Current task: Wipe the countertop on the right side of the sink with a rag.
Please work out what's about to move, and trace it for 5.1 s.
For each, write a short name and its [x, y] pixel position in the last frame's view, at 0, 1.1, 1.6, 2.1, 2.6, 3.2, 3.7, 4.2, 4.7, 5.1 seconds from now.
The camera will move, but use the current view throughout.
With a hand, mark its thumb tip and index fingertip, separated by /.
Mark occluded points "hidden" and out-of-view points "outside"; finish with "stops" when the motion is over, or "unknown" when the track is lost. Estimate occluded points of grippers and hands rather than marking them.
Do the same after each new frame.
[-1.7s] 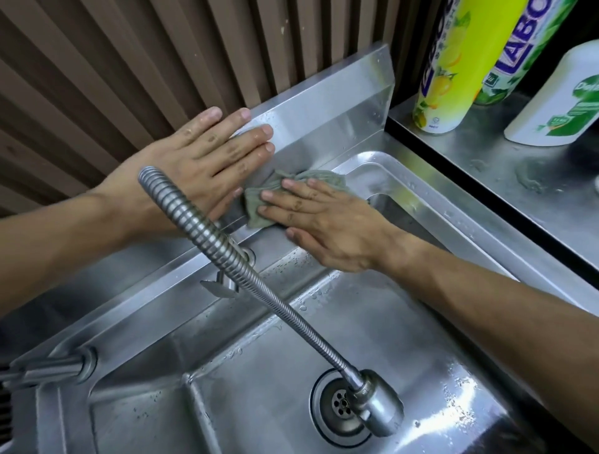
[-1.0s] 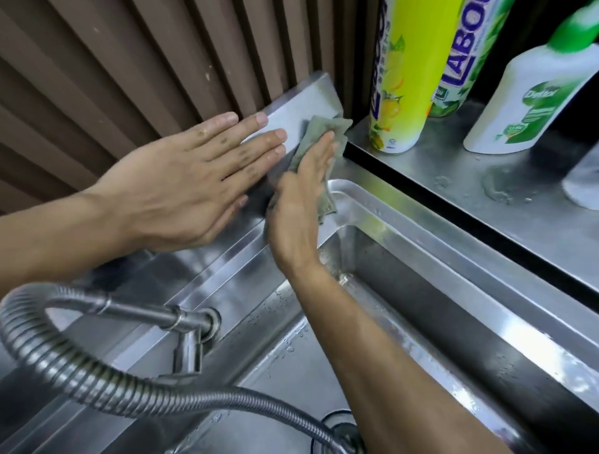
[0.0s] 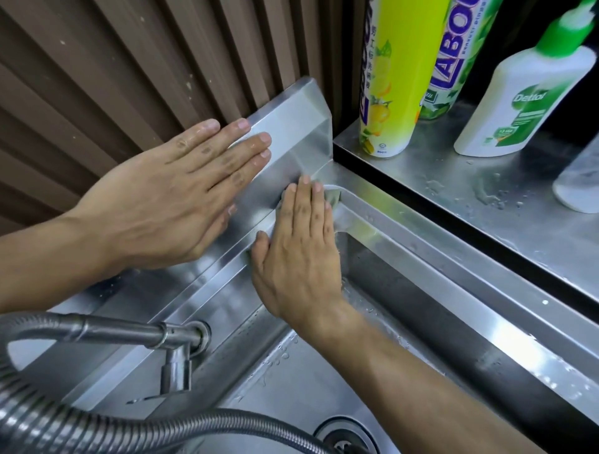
gray-green rag: [323, 198] [346, 199] [364, 211] [419, 252] [530, 322] outside outside outside outside outside
left hand: [234, 198]/[261, 138] [338, 209]/[335, 170] [349, 214]/[346, 174] [368, 229]/[372, 185] [431, 266]/[423, 216] [521, 347]/[508, 279] outside/[580, 315] outside outside outside
right hand: [268, 232]/[299, 188] [347, 211]/[359, 172] [373, 238]/[380, 191] [425, 285]/[439, 230] [532, 371]/[549, 296] outside outside outside outside outside

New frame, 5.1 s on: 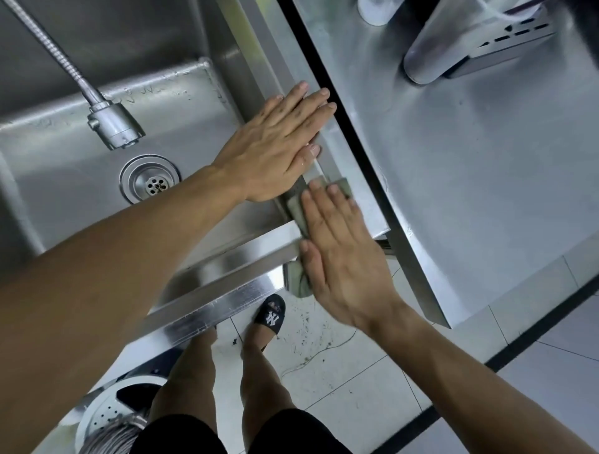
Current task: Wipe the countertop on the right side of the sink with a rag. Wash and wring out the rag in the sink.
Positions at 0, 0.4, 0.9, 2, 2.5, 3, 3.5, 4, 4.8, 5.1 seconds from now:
gray-green rag: [307, 239] [313, 183] [318, 213] [45, 142] [56, 151] [72, 160] [155, 195] [160, 183] [160, 186] [170, 178]
left hand: [313, 142]/[326, 99] [310, 142]/[324, 100] [292, 147]/[301, 110] outside outside outside [145, 171]/[154, 171] [146, 153]/[152, 154] [150, 188]/[141, 180] [154, 171]/[158, 168]
right hand: [309, 238]/[315, 192] [311, 207]/[326, 160] [309, 198]/[308, 152] [85, 150]/[15, 106] [88, 152]/[27, 122] [101, 170]/[49, 130] [143, 179]/[154, 162] [151, 149]/[155, 155] [167, 176]/[152, 165] [175, 173]/[161, 167]

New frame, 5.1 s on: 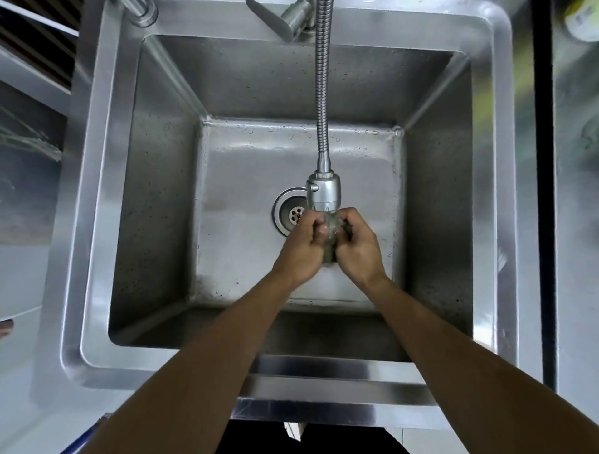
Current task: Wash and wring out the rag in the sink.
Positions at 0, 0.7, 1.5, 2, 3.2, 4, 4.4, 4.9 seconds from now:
gray-green rag: [330, 238] [326, 242] [321, 259] [326, 245] [287, 229] [298, 185] [300, 183] [304, 182]
metal faucet lever: [270, 20] [270, 20] [270, 20] [270, 20] [270, 20] [266, 15] [286, 9] [287, 26]
left hand: [321, 225]/[326, 225] [316, 219]/[328, 232] [316, 223]/[325, 236] [323, 226]/[325, 226] [268, 186]/[272, 183] [286, 18]/[276, 27] [286, 29]/outside [297, 99]/[299, 131]
right hand: [335, 233]/[329, 225] [334, 212]/[326, 222] [330, 216]/[320, 234] [329, 221]/[329, 224] [294, 234]/[289, 213] [310, 190]/[307, 162] [313, 190]/[312, 163] [317, 189]/[321, 160]

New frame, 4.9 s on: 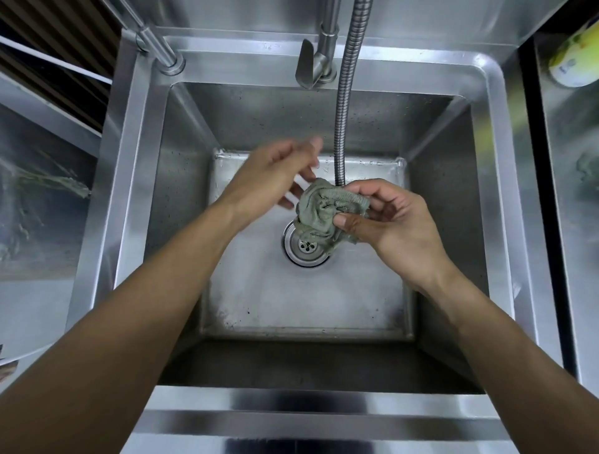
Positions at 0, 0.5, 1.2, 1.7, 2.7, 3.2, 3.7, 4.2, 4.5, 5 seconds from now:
gray-green rag: [326, 215] [326, 279] [323, 298] [336, 268] [310, 264] [357, 264] [316, 247] [331, 252] [322, 284] [317, 272]
left hand: [319, 140]/[317, 167] [324, 255]/[326, 253] [304, 301]/[314, 278] [304, 276]/[310, 254] [314, 282]/[316, 294] [338, 254]/[358, 239] [317, 257]/[309, 252] [333, 261]/[347, 251] [329, 290]/[342, 288] [322, 283]/[311, 281]
right hand: [338, 222]/[342, 195] [333, 279]/[339, 253] [350, 311]/[351, 294] [372, 280]/[366, 254] [382, 253]/[368, 270] [371, 281]/[338, 253] [342, 261]/[337, 245] [308, 296]/[308, 250] [342, 289]/[314, 258] [330, 264]/[323, 246]

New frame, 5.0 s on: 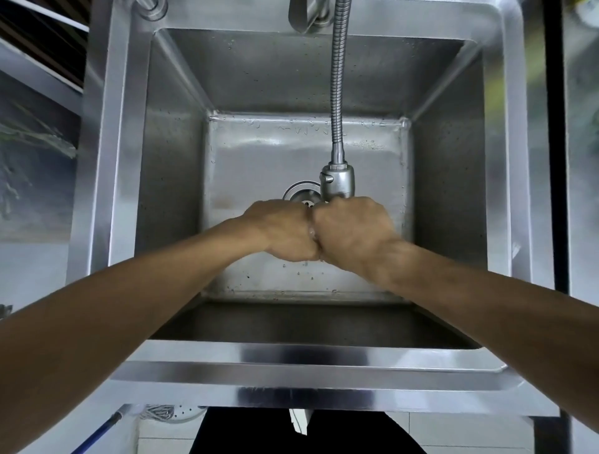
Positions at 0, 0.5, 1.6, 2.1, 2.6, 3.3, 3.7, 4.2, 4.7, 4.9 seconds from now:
gray-green rag: [314, 234] [301, 244] [322, 227] [316, 233] [312, 244] [293, 216] [281, 227] [301, 198] [431, 236] [558, 293]
left hand: [318, 245]/[307, 242] [278, 245]/[282, 244] [294, 190]/[302, 202] [294, 245]/[291, 241] [289, 276]/[285, 247] [273, 191]/[290, 189] [275, 185]/[287, 199] [301, 185]/[312, 170] [415, 252]/[439, 200] [563, 281]/[551, 252]
right hand: [326, 226]/[320, 208] [313, 273]/[316, 261] [304, 273]/[326, 257] [313, 228]/[325, 231] [313, 239]/[318, 242] [333, 219]/[328, 245] [313, 216]/[306, 215] [305, 203]/[319, 184] [480, 217]/[462, 202] outside/[594, 247]

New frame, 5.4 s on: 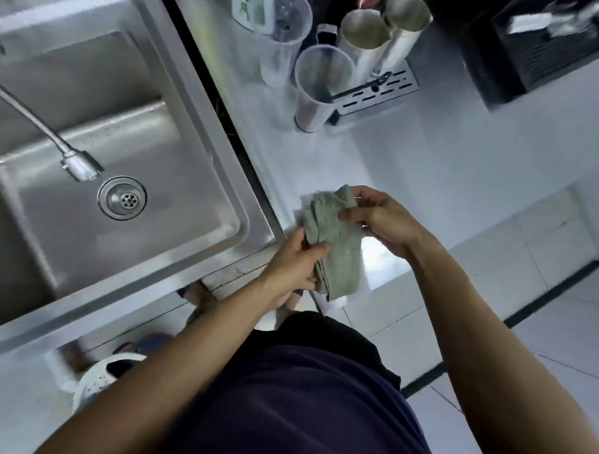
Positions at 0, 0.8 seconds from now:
left hand: [329, 242]/[328, 231] [311, 265]/[317, 248]
right hand: [342, 219]/[335, 200] [357, 283]/[339, 276]

